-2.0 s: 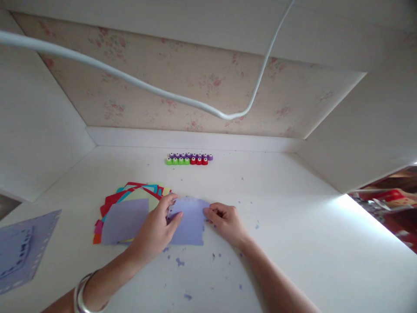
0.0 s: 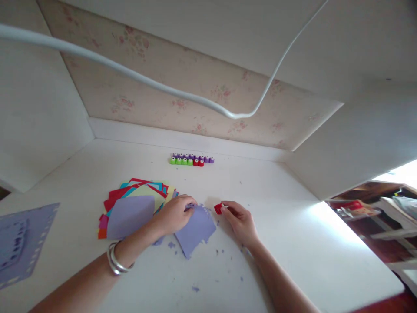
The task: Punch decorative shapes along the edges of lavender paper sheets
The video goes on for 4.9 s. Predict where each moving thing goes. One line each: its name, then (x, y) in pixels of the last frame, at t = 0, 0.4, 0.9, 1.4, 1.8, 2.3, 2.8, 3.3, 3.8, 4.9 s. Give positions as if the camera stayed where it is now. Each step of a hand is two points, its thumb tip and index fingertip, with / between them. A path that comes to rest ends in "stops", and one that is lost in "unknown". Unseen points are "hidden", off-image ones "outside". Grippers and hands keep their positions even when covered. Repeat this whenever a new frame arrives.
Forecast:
small lavender paper sheet with punched edges: (194, 230) (198, 229) (195, 227) (195, 225) (196, 226) (196, 223) (197, 221) (198, 221) stops
red craft punch: (219, 209) (215, 208) (215, 207) (213, 208) (212, 209) (209, 210) (207, 212) (210, 216) (210, 220) (209, 221)
left hand: (192, 211)/(197, 209) (196, 206)/(198, 202) (195, 204)/(197, 200) (195, 205)/(197, 200) (194, 205)/(197, 200) (193, 203)/(196, 197) (210, 239)/(210, 224) (209, 241)/(215, 231) (208, 242)/(215, 235) (208, 245)/(215, 237)
right hand: (222, 208)/(219, 205) (218, 208)/(215, 208) (219, 209)/(216, 208) (218, 211)/(215, 208) (217, 212)/(214, 209) (214, 216)/(211, 212) (217, 214)/(212, 214) (221, 220)/(217, 219) (221, 222)/(216, 220) (220, 222)/(220, 225)

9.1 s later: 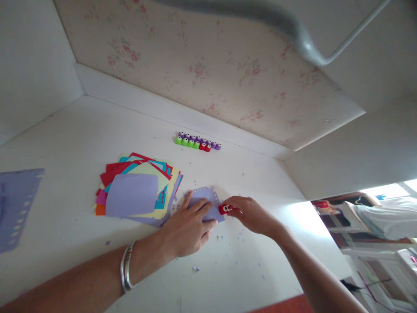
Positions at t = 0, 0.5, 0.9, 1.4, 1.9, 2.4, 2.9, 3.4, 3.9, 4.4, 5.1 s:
red craft punch: (223, 210) (222, 209) (221, 210) (221, 210) (222, 210) (221, 210) (220, 211) (222, 213) (226, 211) (238, 206) (250, 200)
right hand: (226, 211)/(222, 210) (225, 214)/(220, 209) (224, 208)/(221, 213) (223, 208)/(221, 209) (223, 208)/(222, 210) (223, 208)/(221, 209) (223, 209)/(222, 210) (226, 217)/(221, 211) (230, 213)/(225, 210) (240, 208)/(233, 204) (256, 202)/(249, 195)

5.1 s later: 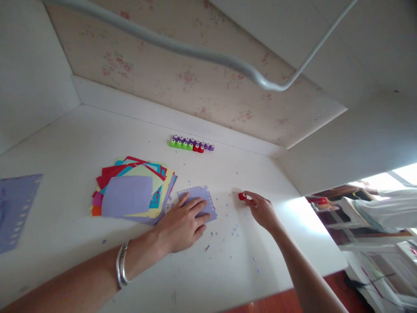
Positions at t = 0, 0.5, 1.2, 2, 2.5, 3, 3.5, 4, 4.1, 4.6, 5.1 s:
red craft punch: (242, 197) (244, 190) hidden hidden (245, 187) stops
red craft punch: (201, 149) (201, 149) (201, 149) (206, 160) (223, 203) (223, 203) (222, 206) (220, 208) stops
left hand: (206, 226)/(212, 217) (202, 222)/(211, 215) (205, 223)/(207, 209) (199, 224)/(210, 217) (204, 224)/(209, 218) (205, 230)/(211, 224) (206, 228)/(213, 219) stops
right hand: (249, 199)/(242, 193) (243, 189)/(241, 183) (226, 175)/(223, 170) (207, 161)/(204, 159) (227, 205)/(225, 198) (226, 206)/(224, 198) (225, 208)/(221, 201) (222, 211)/(218, 204) stops

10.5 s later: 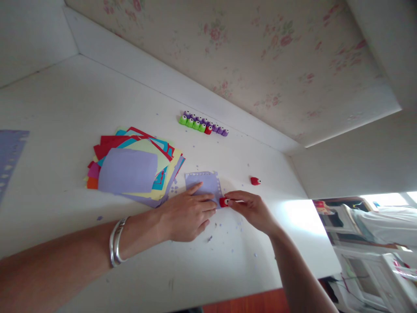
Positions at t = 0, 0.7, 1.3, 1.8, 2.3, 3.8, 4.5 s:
red craft punch: (224, 202) (222, 205) (222, 202) (222, 204) (222, 203) (227, 207) (237, 200)
right hand: (229, 203)/(225, 199) (226, 204)/(223, 204) (226, 202)/(223, 202) (225, 203)/(223, 204) (225, 203)/(222, 204) (232, 208)/(227, 208) (239, 204)/(234, 197)

